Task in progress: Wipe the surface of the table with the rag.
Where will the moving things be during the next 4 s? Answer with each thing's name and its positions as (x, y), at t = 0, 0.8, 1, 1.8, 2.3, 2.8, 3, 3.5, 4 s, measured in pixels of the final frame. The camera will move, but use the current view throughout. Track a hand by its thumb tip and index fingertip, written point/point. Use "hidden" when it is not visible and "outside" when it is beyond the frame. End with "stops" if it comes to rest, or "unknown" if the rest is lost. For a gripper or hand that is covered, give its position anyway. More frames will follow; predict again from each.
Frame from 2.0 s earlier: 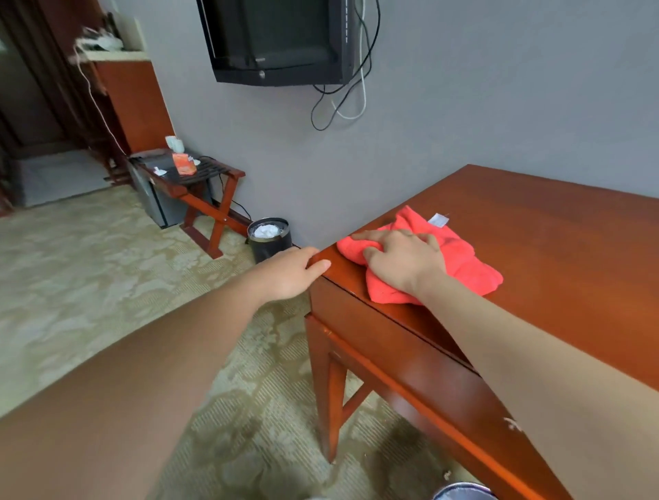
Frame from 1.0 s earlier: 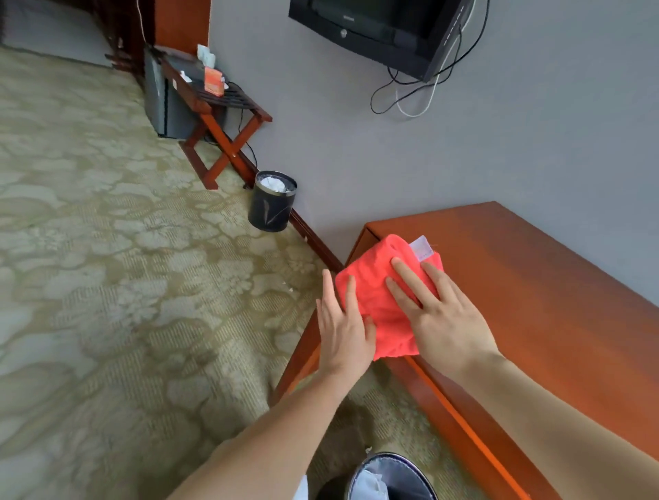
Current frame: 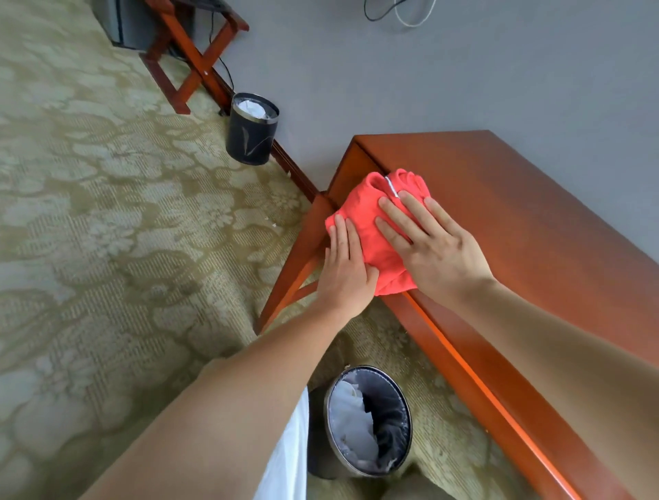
red cleaning rag: (381, 233) (493, 367) (471, 343) (343, 192) (358, 214) (462, 333) (513, 393) outside outside
left hand: (366, 265)/(344, 223) (472, 404)/(440, 344) (449, 373)/(421, 315) (332, 221)/(311, 176) (346, 249)/(328, 203) (441, 370)/(411, 315) (488, 431)/(451, 370) outside outside
right hand: (404, 253)/(386, 215) (543, 408)/(511, 354) (506, 374)/(482, 326) (348, 210)/(333, 168) (373, 234)/(358, 196) (510, 370)/(480, 328) (574, 442)/(535, 392) outside outside

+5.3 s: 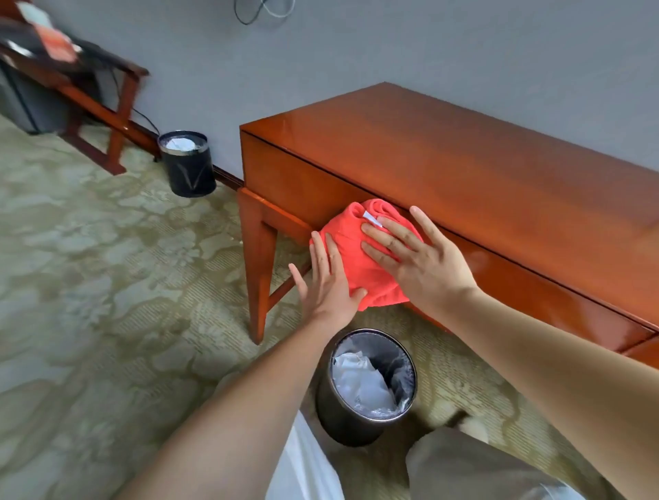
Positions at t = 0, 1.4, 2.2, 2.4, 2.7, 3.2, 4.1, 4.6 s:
red cleaning rag: (369, 253) (314, 201) (584, 349) outside outside outside outside outside
left hand: (366, 284)/(323, 234) (322, 239)/(277, 196) (545, 417)/(517, 336) (614, 486)/(630, 405) (608, 491)/outside (602, 484)/(658, 441) outside outside
right hand: (383, 274)/(358, 235) (331, 218)/(303, 185) outside/(618, 348) outside outside outside outside outside

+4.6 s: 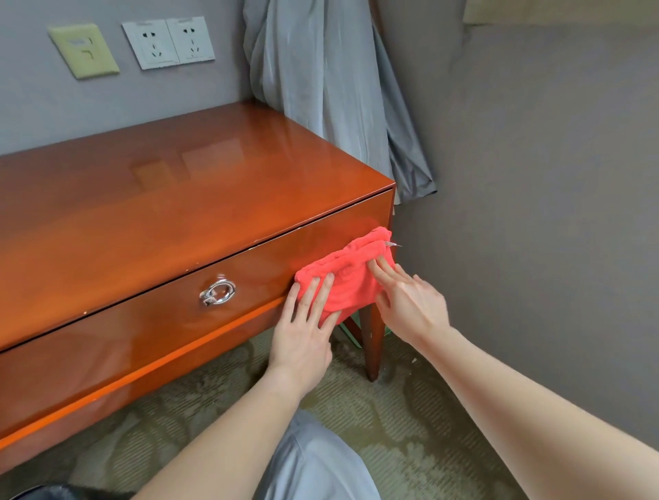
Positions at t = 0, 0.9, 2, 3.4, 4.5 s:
red cleaning rag: (346, 274) (312, 252) outside (261, 317) (346, 277)
left hand: (339, 335)/(346, 292) (298, 306)/(304, 259) outside (241, 390)/(256, 337) (307, 327)/(334, 297)
right hand: (378, 286)/(371, 250) (313, 255)/(335, 208) outside (292, 345)/(291, 282) (357, 301)/(366, 246)

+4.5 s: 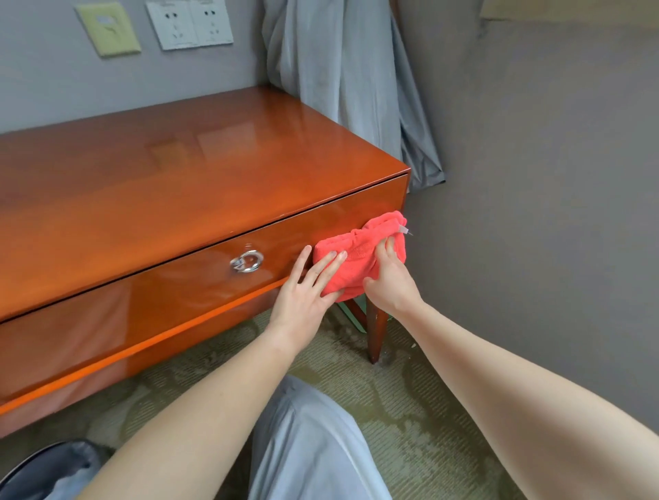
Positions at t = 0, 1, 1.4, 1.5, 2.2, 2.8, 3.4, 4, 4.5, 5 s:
red cleaning rag: (358, 257) (59, 406) outside outside outside outside outside outside outside outside
left hand: (321, 302)/(347, 275) outside/(19, 434) outside outside outside outside outside outside outside outside
right hand: (368, 279)/(378, 228) (100, 431)/(87, 358) outside outside outside outside outside outside outside outside

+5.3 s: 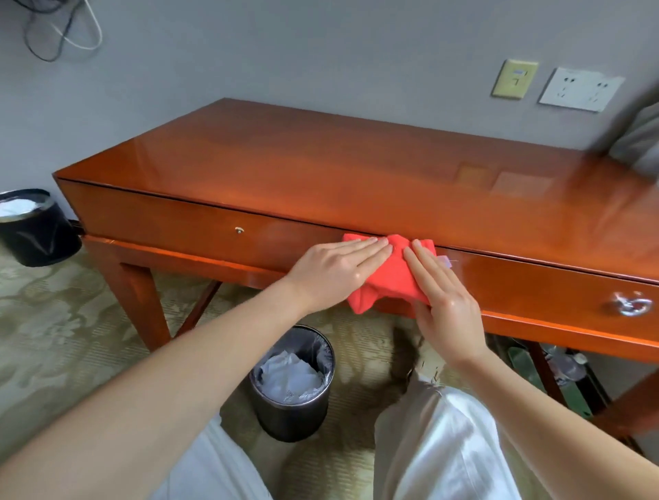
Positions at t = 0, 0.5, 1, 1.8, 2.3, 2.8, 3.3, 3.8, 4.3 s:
red cleaning rag: (392, 272) (417, 246) (340, 241) (147, 232) (104, 240) (174, 255) (303, 275) (407, 293) (398, 295)
left hand: (358, 263)/(382, 244) (402, 257)/(408, 195) (314, 248)/(327, 194) (168, 270)/(110, 223) (102, 261)/(60, 217) (178, 274)/(141, 246) (299, 318)/(267, 265) (375, 360)/(396, 308) (353, 346)/(377, 299)
right hand: (416, 290)/(411, 248) (414, 258)/(425, 199) (340, 260)/(344, 204) (152, 249)/(108, 199) (80, 248)/(52, 207) (176, 257)/(165, 230) (319, 270)/(292, 247) (436, 289)/(400, 265) (418, 291)/(388, 262)

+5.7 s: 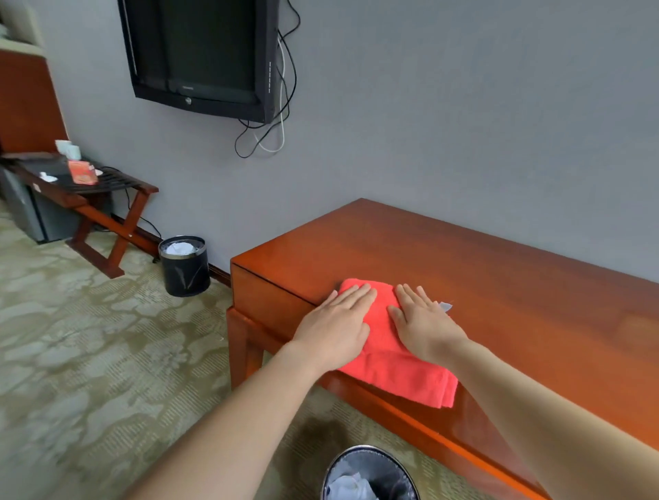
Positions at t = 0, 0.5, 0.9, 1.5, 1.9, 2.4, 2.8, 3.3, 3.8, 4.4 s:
red cleaning rag: (391, 339) (364, 264) (341, 260) (324, 236) (327, 221) (307, 222) (259, 243) (263, 242) (315, 223) (351, 211)
left hand: (361, 315)/(374, 281) (349, 244)/(354, 229) (312, 251)/(321, 235) (298, 230)/(310, 220) (313, 220)/(318, 208) (292, 226)/(299, 214) (247, 263)/(260, 248) (258, 258)/(269, 244) (306, 235)/(315, 223) (340, 214)/(346, 210)
right hand: (390, 303)/(397, 283) (367, 239)/(374, 227) (335, 244)/(341, 236) (318, 229)/(331, 225) (325, 215)/(334, 209) (303, 213)/(314, 210) (248, 235)/(266, 226) (258, 233)/(274, 219) (308, 210)/(320, 203) (341, 198)/(348, 193)

